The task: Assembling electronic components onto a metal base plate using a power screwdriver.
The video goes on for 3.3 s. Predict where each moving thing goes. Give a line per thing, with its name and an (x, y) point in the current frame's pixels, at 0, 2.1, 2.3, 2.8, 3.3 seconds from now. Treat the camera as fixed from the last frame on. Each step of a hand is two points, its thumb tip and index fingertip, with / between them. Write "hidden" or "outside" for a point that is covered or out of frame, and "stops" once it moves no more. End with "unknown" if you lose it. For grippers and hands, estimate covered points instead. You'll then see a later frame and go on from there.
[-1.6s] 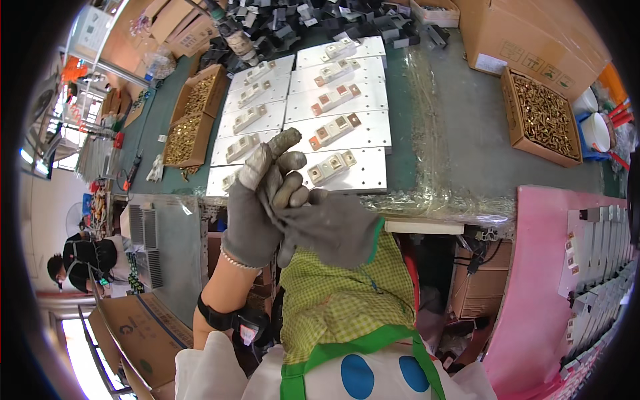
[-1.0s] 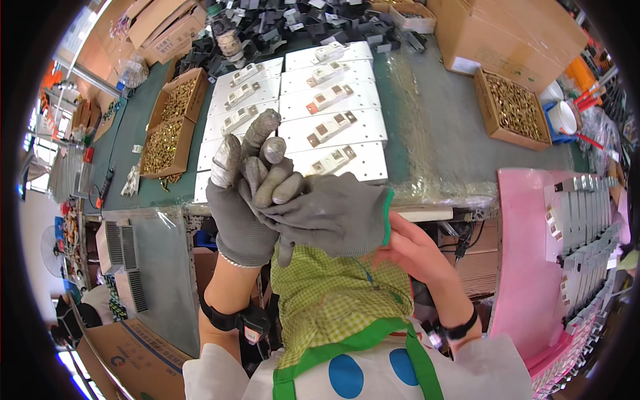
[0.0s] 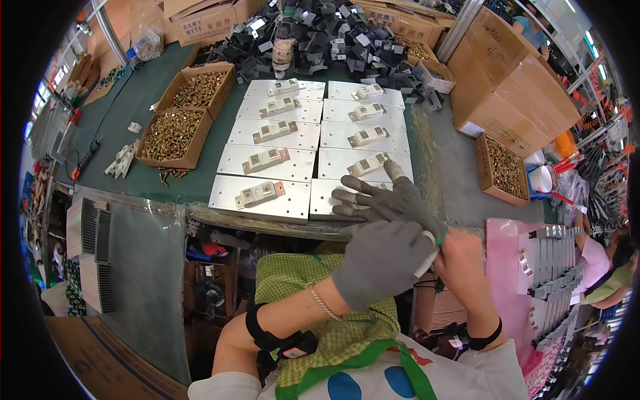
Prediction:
left hand: (426, 247)/(424, 241) (240, 222)/(256, 209) (239, 226)/(258, 214) (240, 238)/(259, 233) (250, 246)/(266, 251)
right hand: (434, 244)/(425, 228) (420, 363)/(413, 348) (421, 356)/(419, 343) (356, 260)/(353, 269) (362, 280)/(359, 269)

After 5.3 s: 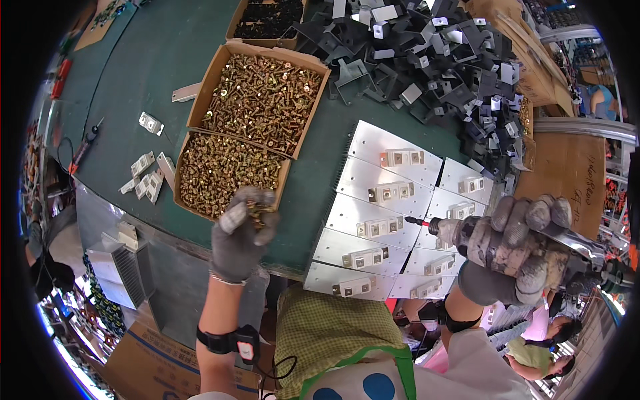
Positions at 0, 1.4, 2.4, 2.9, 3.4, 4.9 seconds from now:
tape-wrapped power screwdriver: (520, 252) (518, 209) (501, 187) (498, 179) (496, 175) (494, 246)
handful of brass screws: (258, 211) (409, 203) hidden hidden hidden (377, 226)
left hand: (238, 205)/(252, 192) (409, 195)/(413, 191) (385, 172)/(385, 150) (384, 171)/(387, 152) (386, 170)/(389, 151) (384, 199)/(394, 201)
right hand: (532, 276)/(561, 198) (533, 231)/(543, 162) (504, 193)/(493, 145) (480, 166)/(491, 121) (470, 155)/(491, 122) (503, 271)/(525, 208)

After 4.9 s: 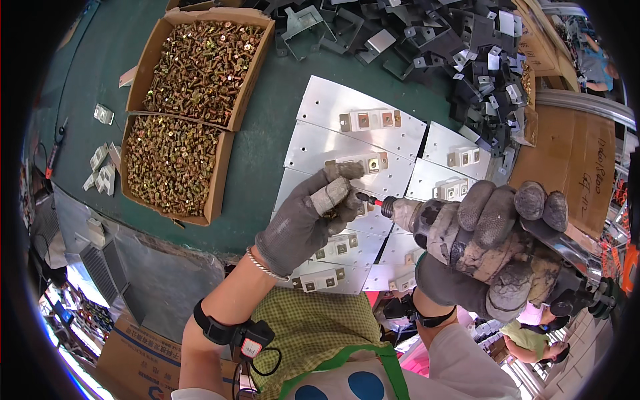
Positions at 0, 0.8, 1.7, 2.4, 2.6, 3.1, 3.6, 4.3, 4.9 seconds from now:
tape-wrapped power screwdriver: (495, 250) (494, 236) (472, 200) (503, 242) (482, 297) (460, 316) (450, 308) (470, 274) (453, 262)
handful of brass screws: (333, 211) hidden hidden hidden (316, 239) (329, 249) (326, 253) hidden hidden
left hand: (340, 175)/(358, 177) (342, 179)/(337, 166) (337, 181)/(336, 157) (325, 188)/(330, 162) (325, 213)/(347, 197) (333, 223)/(354, 218) (338, 221)/(356, 236) (325, 227)/(313, 199) (328, 221)/(328, 197)
right hand: (508, 304)/(557, 205) (497, 241)/(530, 179) (429, 182)/(473, 136) (528, 259)/(543, 183) (505, 341)/(550, 247) (473, 356)/(528, 275) (467, 340)/(509, 273) (461, 259)/(509, 227) (440, 256)/(474, 206)

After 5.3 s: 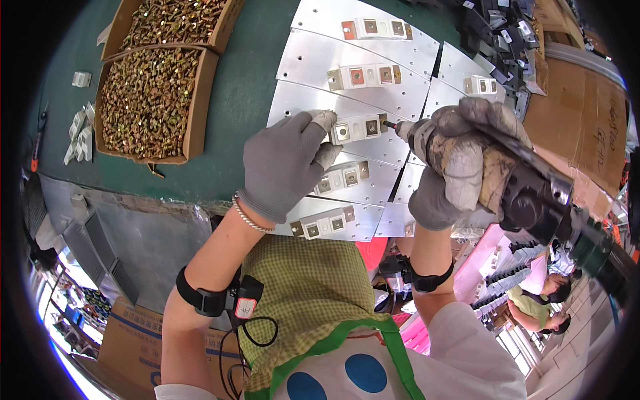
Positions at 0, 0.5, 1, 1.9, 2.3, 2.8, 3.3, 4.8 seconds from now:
tape-wrapped power screwdriver: (495, 175) (492, 168) (494, 270) (453, 316) (448, 315) (466, 243) (453, 248) (442, 337)
handful of brass screws: hidden hidden (306, 192) (315, 230) (329, 211) hidden hidden (298, 233)
left hand: (332, 147)/(331, 119) (335, 145)/(333, 119) (303, 167)/(329, 145) (324, 186)/(344, 204) (326, 190)/(340, 196) (324, 194)/(317, 164) (319, 192)/(317, 164) (289, 214)/(312, 226)
right hand: (456, 146)/(496, 102) (454, 135)/(488, 88) (525, 314)/(563, 211) (477, 360)/(515, 296) (453, 346)/(501, 287) (457, 246)/(502, 188) (458, 235)/(464, 180) (447, 373)/(478, 315)

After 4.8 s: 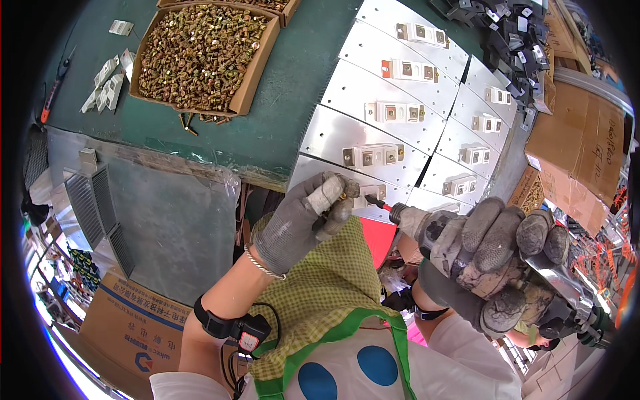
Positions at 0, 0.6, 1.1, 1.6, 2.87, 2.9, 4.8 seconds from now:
tape-wrapped power screwdriver: (495, 270) (466, 278) (471, 265) (462, 257) (459, 256) (456, 253) (483, 215)
left hand: (337, 176)/(352, 194) (335, 190)/(349, 205) (335, 217)/(327, 181) (338, 211)/(340, 185) (344, 208)/(345, 184) (344, 207)/(344, 183) (345, 211)/(337, 176)
right hand: (500, 310)/(524, 241) (475, 329)/(507, 253) (458, 279)/(502, 224) (465, 263)/(469, 222) (459, 250)/(464, 204) (438, 244)/(464, 199) (474, 212)/(466, 172)

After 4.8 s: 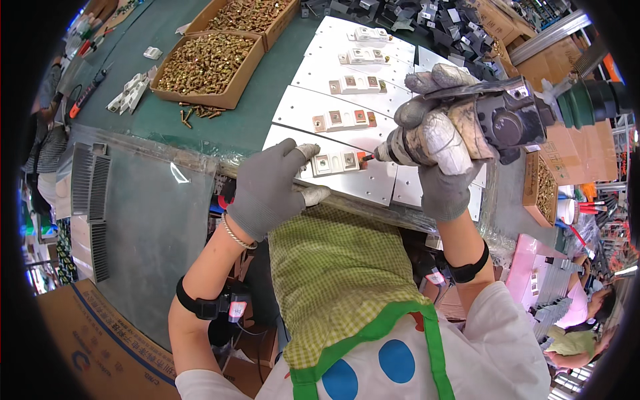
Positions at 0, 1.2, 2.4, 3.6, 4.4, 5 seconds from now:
tape-wrapped power screwdriver: (475, 127) (412, 83) (428, 78) (430, 81) (445, 83) (444, 100)
left hand: (328, 195)/(313, 150) (413, 149)/(381, 112) (318, 183)/(306, 144) (384, 175)/(360, 117) (400, 162)/(372, 113) (331, 185)/(317, 156)
right hand: (463, 126)/(430, 89) (458, 90)/(458, 78) (389, 124)/(377, 72) (378, 115)/(385, 79) (409, 114)/(405, 66) (404, 122)/(394, 77)

